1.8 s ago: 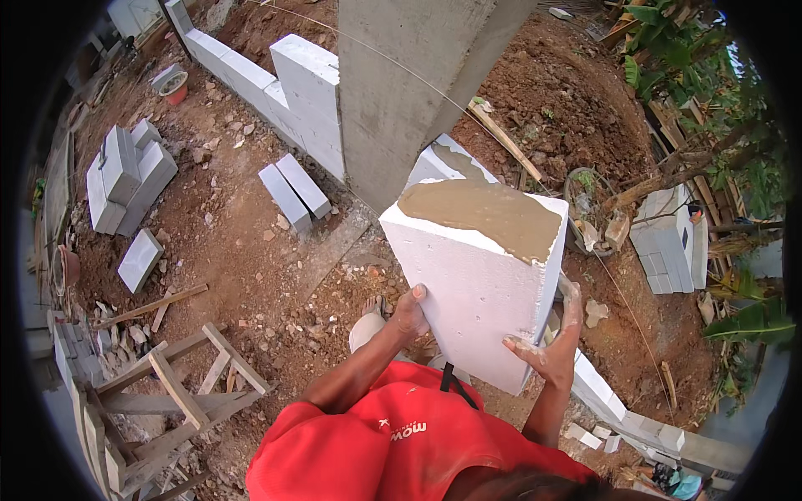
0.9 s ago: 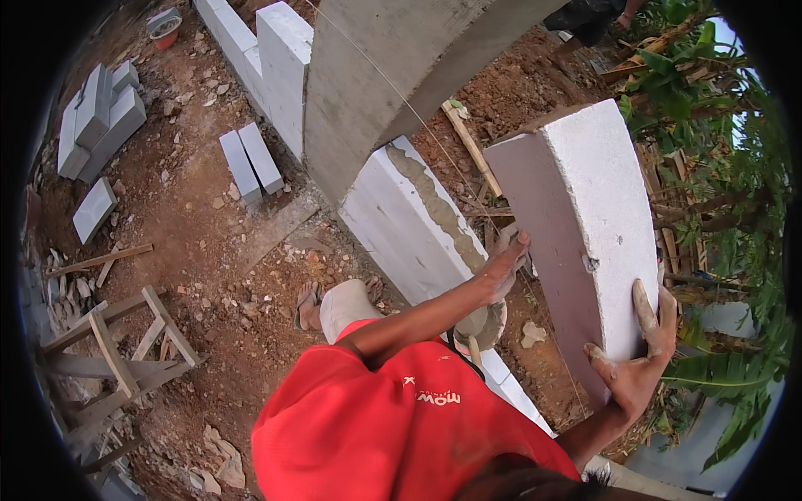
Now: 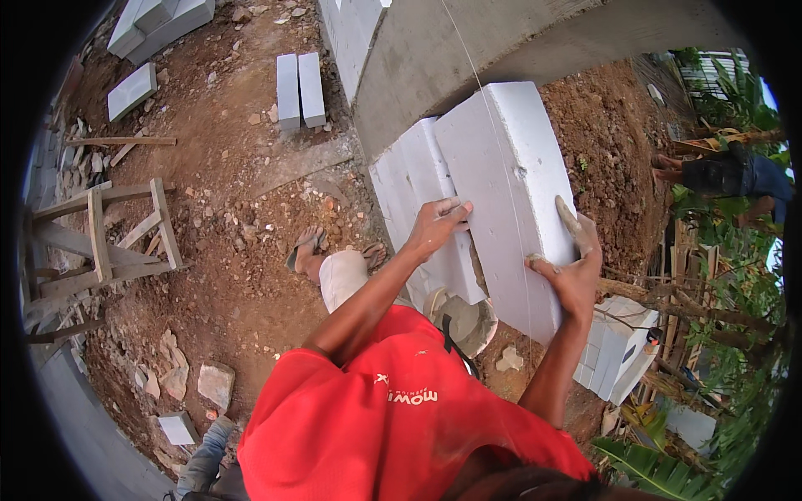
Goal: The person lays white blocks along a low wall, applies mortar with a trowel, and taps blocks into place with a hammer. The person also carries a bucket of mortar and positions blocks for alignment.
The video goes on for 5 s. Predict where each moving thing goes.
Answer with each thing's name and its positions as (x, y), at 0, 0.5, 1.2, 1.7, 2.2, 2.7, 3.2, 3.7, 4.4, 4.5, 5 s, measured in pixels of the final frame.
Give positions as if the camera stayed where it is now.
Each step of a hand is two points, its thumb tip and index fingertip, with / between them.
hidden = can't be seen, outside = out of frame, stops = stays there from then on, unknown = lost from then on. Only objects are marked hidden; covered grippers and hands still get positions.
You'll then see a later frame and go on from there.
large white concrete block: (511, 207) (498, 204) (493, 190) (494, 184) (510, 185) (522, 215) (505, 224) (488, 218) (481, 215) (483, 215) (488, 213)
left hand: (469, 205)/(468, 207) (456, 200)/(451, 202) (455, 191)/(428, 166) (451, 184)/(425, 165) (502, 132)/(444, 86) (486, 112)/(471, 82) (489, 116)/(461, 74) (486, 112)/(474, 87) (475, 113)/(462, 81) (481, 114)/(468, 83) (488, 119)/(450, 78)
right hand: (533, 269)/(562, 201) (515, 262)/(545, 201) (505, 260)/(538, 201) (502, 257)/(533, 202) (522, 236)/(529, 207) (585, 304)/(583, 282) (456, 326)/(472, 317) (441, 297)/(454, 290) (439, 298)/(456, 289) (439, 298)/(456, 290) (485, 328)/(491, 315)

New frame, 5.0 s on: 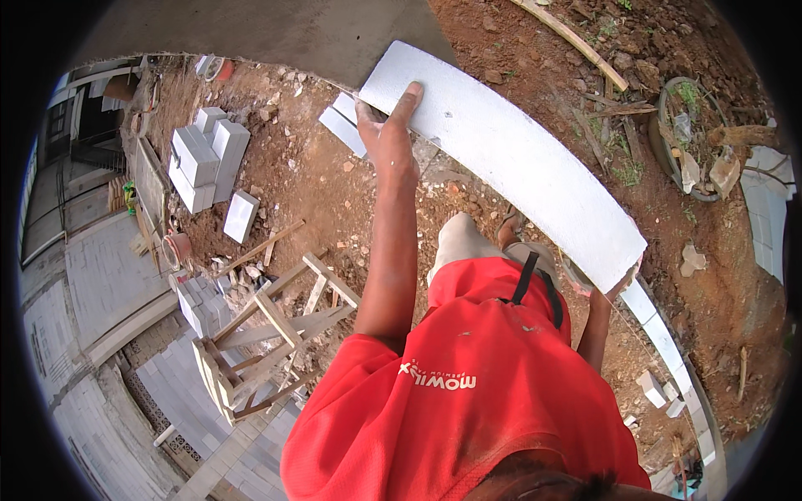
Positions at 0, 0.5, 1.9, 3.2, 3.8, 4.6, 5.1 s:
large white concrete block: (514, 157) (522, 162) (534, 150) (585, 178) hidden hidden hidden
left hand: (421, 89)/(378, 79) (426, 78)/(391, 65) (409, 112)/(419, 107) (590, 328)/(591, 321) (632, 423)/(633, 416) (662, 389)/(663, 381) (677, 380)/(675, 374)
right hand: (614, 257)/(622, 236) (671, 226)/(646, 192) (660, 256)/(658, 235) (537, 378)/(541, 377) (523, 362)/(517, 359) (612, 443)/(605, 440) (585, 406)/(584, 403)

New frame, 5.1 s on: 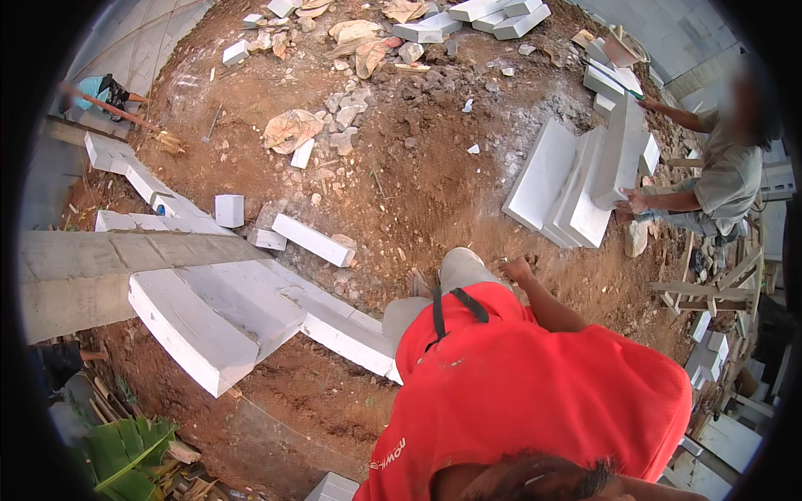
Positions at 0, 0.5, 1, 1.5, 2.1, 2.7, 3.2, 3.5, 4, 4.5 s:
metal hatchet hammer: (214, 121) (214, 121) (214, 121) (214, 121) (214, 121) (214, 121) (214, 121) (214, 121) (212, 123) (185, 104)
left hand: (387, 372)/(391, 371) (400, 369)/(404, 368) (403, 365)/(406, 362) (388, 333)/(384, 330) (266, 215)/(268, 220) (272, 220)/(277, 226) (236, 183)/(241, 186) (209, 175)/(215, 176) (201, 179)/(207, 182) (188, 123)/(199, 127)
right hand: (499, 271)/(500, 271) (488, 243)/(492, 250) (496, 249)/(499, 254) (458, 216)/(458, 215) (420, 181)/(422, 178) (300, 112)/(310, 114) (275, 104)/(278, 107) (249, 100)/(251, 102) (235, 118)/(243, 115) (209, 106)/(213, 109)

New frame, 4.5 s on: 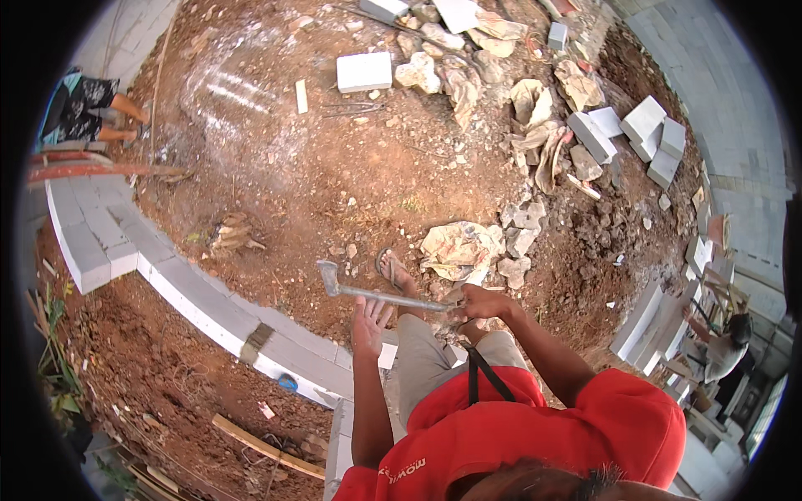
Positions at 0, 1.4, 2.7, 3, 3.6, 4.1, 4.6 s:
metal hatchet hammer: (376, 294) hidden (590, 456) (596, 462) (609, 476) (613, 475) (622, 473)
left hand: (358, 300)/(369, 292) (617, 340)/(614, 340) (619, 399)/(618, 398) (629, 438)/(627, 436) (631, 478)/(632, 478) (619, 490)/(616, 493) (620, 488)/(616, 488)
right hand: (448, 316)/(444, 311) (484, 398)/(481, 393) (582, 455)/(579, 455) (593, 459)/(587, 458) (607, 473)/(607, 471) (612, 476)/(614, 475) (622, 474)/(622, 472)

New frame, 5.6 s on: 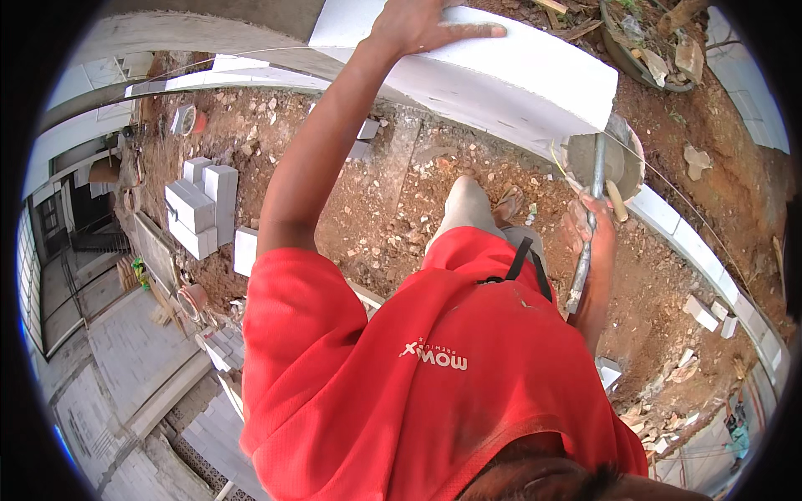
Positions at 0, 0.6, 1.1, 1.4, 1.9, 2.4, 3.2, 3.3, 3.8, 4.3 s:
large white concrete block: (482, 69) (405, 43) (413, 46) (419, 43) (449, 48) (463, 52) (460, 56) (459, 51) (451, 58) (454, 64)
metal hatchet hammer: (597, 194) (568, 213) (291, 26) (266, 32) outside (371, 25) (352, 32) (367, 33) outside (469, 32)
left hand: (485, 32)/(452, 11) (428, 63)/(411, 36) (369, 37)/(332, 51) (339, 47)/(330, 55) (354, 51)/(325, 59) (344, 57)/(321, 57) (341, 68)/(319, 66) (341, 65)/(319, 63) (322, 74)/(316, 70) (344, 70)/(319, 66)
right hand: (589, 195)/(585, 204) (572, 245)/(572, 255) (469, 59)/(476, 87) (431, 61)/(443, 84) (442, 73)/(456, 93) (427, 97)/(452, 102) (402, 104)/(430, 116) (418, 107)/(446, 121) (464, 89)/(475, 115) (517, 142)/(535, 156)

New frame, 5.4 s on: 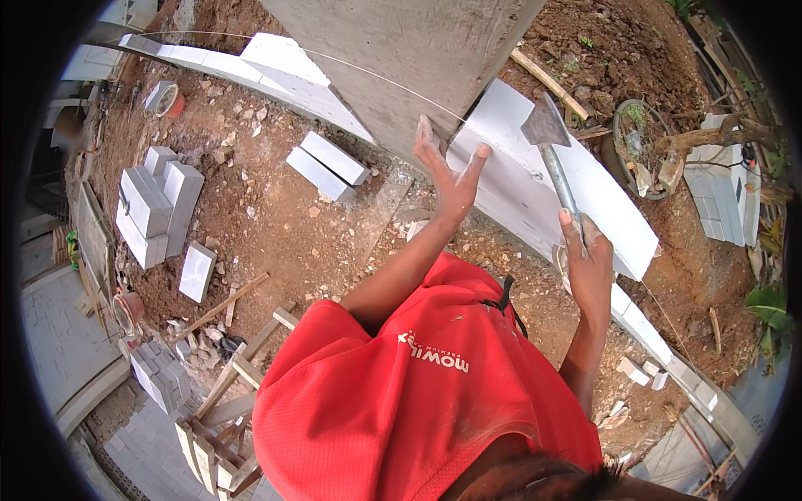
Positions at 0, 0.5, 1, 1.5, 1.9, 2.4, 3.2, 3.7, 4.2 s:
metal hatchet hammer: (555, 169) (573, 347) (501, 334) (491, 309) stops
wooden-handled trowel: (593, 287) (593, 287) (593, 287) (594, 283) (595, 291) (590, 306) (603, 276) (476, 169) (502, 178)
left hand: (485, 146)/(420, 117) (466, 145)/(413, 118) (474, 109)/(425, 91) (446, 97)/(418, 86) (437, 105)/(408, 91) (455, 97)/(433, 89) (463, 149)/(434, 118) (392, 130)/(369, 101) (416, 118)/(412, 93)
right hand: (560, 215)/(563, 228) (566, 292)/(564, 296) (506, 357)/(504, 364) (580, 278)/(583, 287) (568, 291)/(574, 293) (563, 301)/(557, 305) (539, 314)/(548, 291) (492, 229)/(505, 231) (498, 238)/(531, 225)

